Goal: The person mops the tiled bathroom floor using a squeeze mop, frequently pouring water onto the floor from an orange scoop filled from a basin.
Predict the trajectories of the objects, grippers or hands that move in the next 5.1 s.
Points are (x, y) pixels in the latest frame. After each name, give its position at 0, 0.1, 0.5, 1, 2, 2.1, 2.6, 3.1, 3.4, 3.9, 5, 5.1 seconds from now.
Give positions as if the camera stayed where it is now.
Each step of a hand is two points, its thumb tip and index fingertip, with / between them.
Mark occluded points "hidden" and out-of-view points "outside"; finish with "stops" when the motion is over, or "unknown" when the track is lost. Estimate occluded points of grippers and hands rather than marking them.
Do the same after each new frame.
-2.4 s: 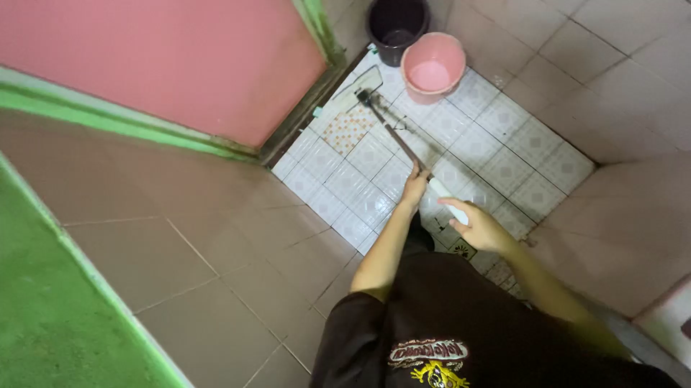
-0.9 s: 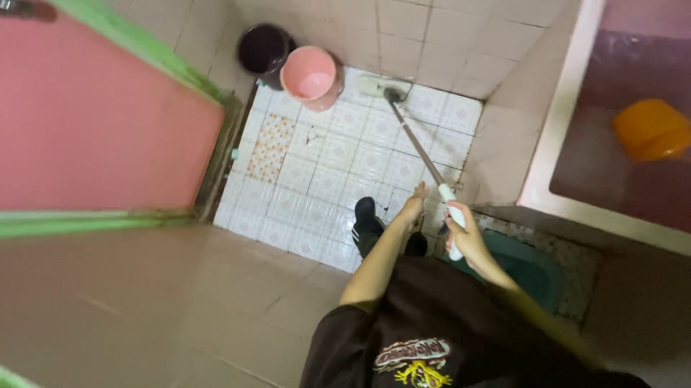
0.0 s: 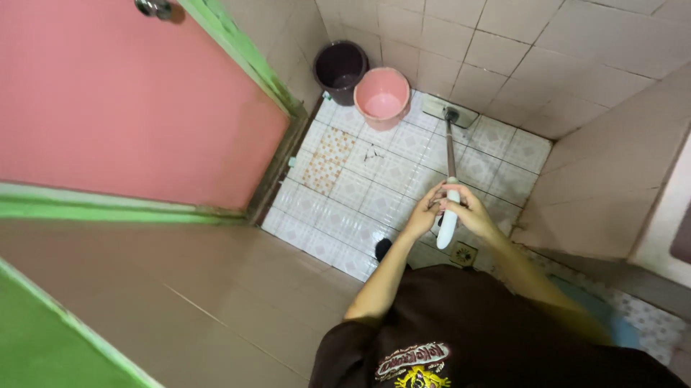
flat squeeze mop with pale green grip: (451, 164) (442, 158) (409, 139) (405, 87) (407, 53) (404, 65) (381, 121) (352, 189) (345, 207) (332, 203) (348, 200) (353, 197)
left hand: (441, 205)/(444, 182) (431, 206)/(436, 177) (404, 162)/(412, 151) (393, 97)/(401, 87) (390, 55)/(381, 54) (380, 67)/(375, 64) (342, 116)/(342, 109) (307, 189)/(312, 181) (285, 206)/(296, 199) (277, 196)/(285, 190) (308, 159)/(312, 172) (304, 146)/(303, 161)
right hand: (445, 201)/(443, 188) (433, 190)/(430, 178) (413, 160)/(407, 150) (411, 111)/(408, 93) (396, 73)/(401, 74) (391, 84)/(395, 92) (369, 131)/(370, 141) (345, 189)/(347, 194) (344, 207)/(351, 212) (337, 205)/(339, 202) (345, 188)/(343, 191) (348, 185)/(347, 189)

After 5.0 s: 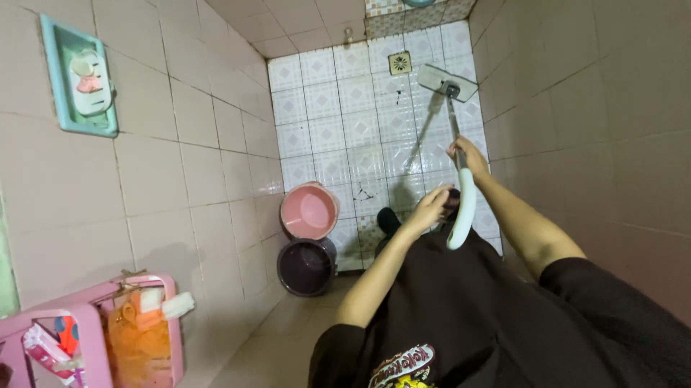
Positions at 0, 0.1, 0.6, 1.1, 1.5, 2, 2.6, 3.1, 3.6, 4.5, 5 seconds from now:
flat squeeze mop with pale green grip: (457, 138) (449, 137) (360, 173) (315, 182) (301, 147) (309, 133) (350, 154) (417, 189) (510, 183) (473, 123) (448, 187)
left hand: (448, 193)/(455, 186) (442, 200)/(453, 197) (367, 255)/(354, 244) (354, 238)/(343, 228) (344, 195)/(338, 186) (354, 185)/(348, 177) (377, 178)/(378, 173) (427, 182)/(430, 184) (511, 172)/(513, 187) (453, 184)/(454, 183) (443, 161)/(465, 170)
right hand: (446, 151)/(449, 150) (439, 152)/(444, 149) (359, 184)/(364, 179) (334, 197)/(326, 178) (364, 211)/(359, 208) (349, 204)/(346, 195) (402, 228)/(399, 216) (488, 281)/(481, 227) (545, 284)/(535, 252) (479, 206)/(474, 189) (469, 278)/(465, 265)

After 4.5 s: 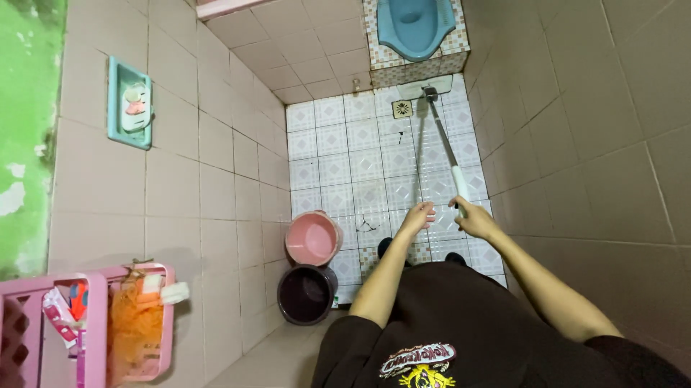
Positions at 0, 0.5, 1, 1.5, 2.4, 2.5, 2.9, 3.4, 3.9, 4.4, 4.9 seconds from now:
flat squeeze mop with pale green grip: (446, 144) (420, 195) (385, 192) (363, 181) (335, 193) (330, 200) (329, 209) (303, 197) (308, 159) (328, 206) (341, 221)
left hand: (433, 200)/(436, 202) (424, 180)/(444, 188) (400, 189)/(410, 201) (375, 198)/(379, 194) (361, 202)/(379, 202) (355, 203)/(368, 200) (343, 209)/(351, 211) (327, 215)/(329, 209) (337, 223)/(340, 218) (345, 208)/(356, 203) (365, 218)/(368, 218)
right hand: (456, 219)/(451, 204) (425, 261)/(422, 250) (406, 274)/(407, 262) (376, 262)/(377, 247) (354, 263)/(351, 253) (351, 276)/(348, 265) (341, 285)/(339, 275) (332, 264)/(334, 256) (345, 212)/(341, 204) (375, 269)/(361, 266) (411, 277)/(401, 278)

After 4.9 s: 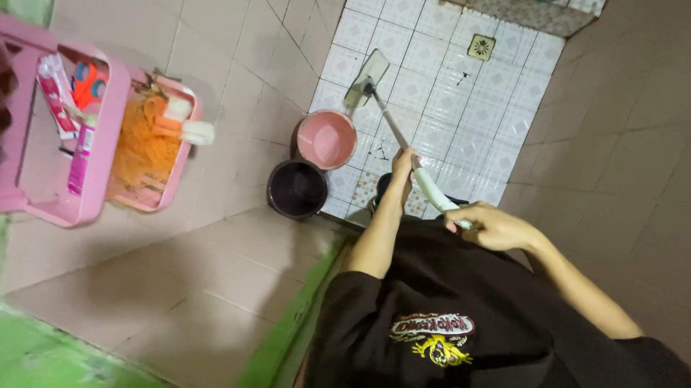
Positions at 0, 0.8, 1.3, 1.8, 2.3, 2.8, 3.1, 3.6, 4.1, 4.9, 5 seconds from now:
flat squeeze mop with pale green grip: (399, 140) (400, 148) (495, 165) (569, 195) (577, 150) (577, 129) (525, 177) (545, 132) (529, 157) (509, 116) (506, 120)
left hand: (413, 147)/(414, 148) (405, 151)/(405, 150) (500, 163)/(486, 149) (554, 195)/(546, 186) (526, 181)/(517, 175) (503, 173)/(497, 173) (509, 170)/(505, 172) (494, 174)/(490, 173) (484, 172)/(482, 172) (464, 171)/(469, 173) (462, 169)/(468, 170)
right hand: (467, 235)/(457, 231) (471, 232)/(443, 194) (560, 268)/(558, 219) (590, 290)/(593, 264) (545, 240)/(555, 207) (543, 214)/(559, 183) (543, 267)/(542, 224) (525, 218)/(538, 186) (514, 242)/(519, 204) (484, 204)/(481, 179) (484, 209)/(478, 188)

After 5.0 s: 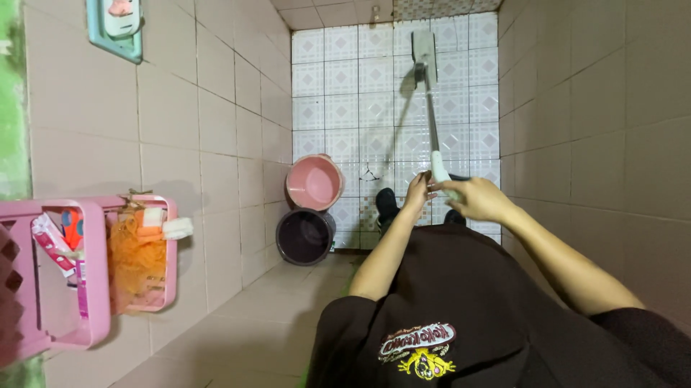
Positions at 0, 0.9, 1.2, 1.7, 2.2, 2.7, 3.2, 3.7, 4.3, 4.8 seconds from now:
flat squeeze mop with pale green grip: (432, 121) (403, 138) (391, 157) (372, 126) (348, 133) (335, 130) (325, 129) (315, 175) (351, 139) (349, 202)
left hand: (427, 171)/(435, 169) (404, 174)/(411, 175) (398, 167)/(408, 169) (380, 164)/(402, 169) (358, 166)/(376, 157) (348, 168)/(350, 157) (349, 162)/(360, 160) (342, 176)/(351, 167) (369, 201)/(369, 195) (399, 212)/(397, 202)
right hand: (447, 204)/(435, 186) (426, 221)/(412, 215) (423, 242)/(413, 243) (395, 206)/(388, 206) (374, 208)/(368, 208) (361, 206)/(351, 199) (366, 195)/(352, 183) (362, 243)/(352, 243) (399, 189)/(389, 164) (403, 257)/(386, 246)

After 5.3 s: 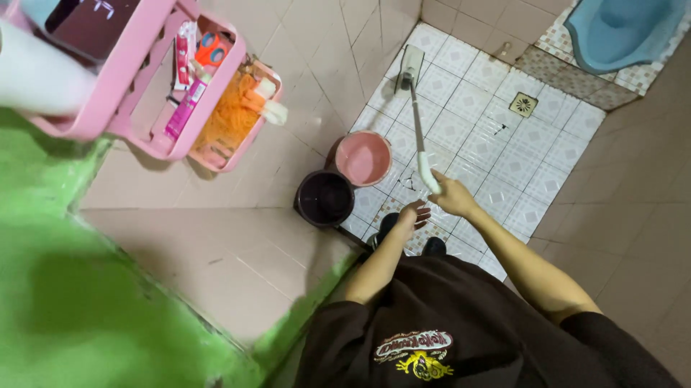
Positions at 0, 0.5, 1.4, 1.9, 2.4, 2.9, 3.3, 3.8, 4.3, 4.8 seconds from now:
flat squeeze mop with pale green grip: (418, 126) (394, 126) (393, 138) (453, 175) (545, 234) (580, 205) (577, 189) (535, 224) (466, 183) (443, 167)
left hand: (422, 199)/(428, 198) (417, 191)/(423, 185) (398, 159)/(404, 159) (455, 186)/(450, 180) (536, 232)/(533, 233) (507, 232)/(509, 234) (496, 228)/(497, 232) (525, 252)/(510, 242) (483, 210)/(463, 207) (465, 185)/(460, 179)
right hand: (431, 198)/(432, 168) (402, 201)/(393, 174) (410, 224)/(394, 201) (473, 260)/(467, 230) (527, 294)/(532, 265) (525, 274)/(533, 243) (518, 254)/(530, 227) (532, 301)/(522, 285) (513, 272)/(499, 258) (487, 251)/(475, 233)

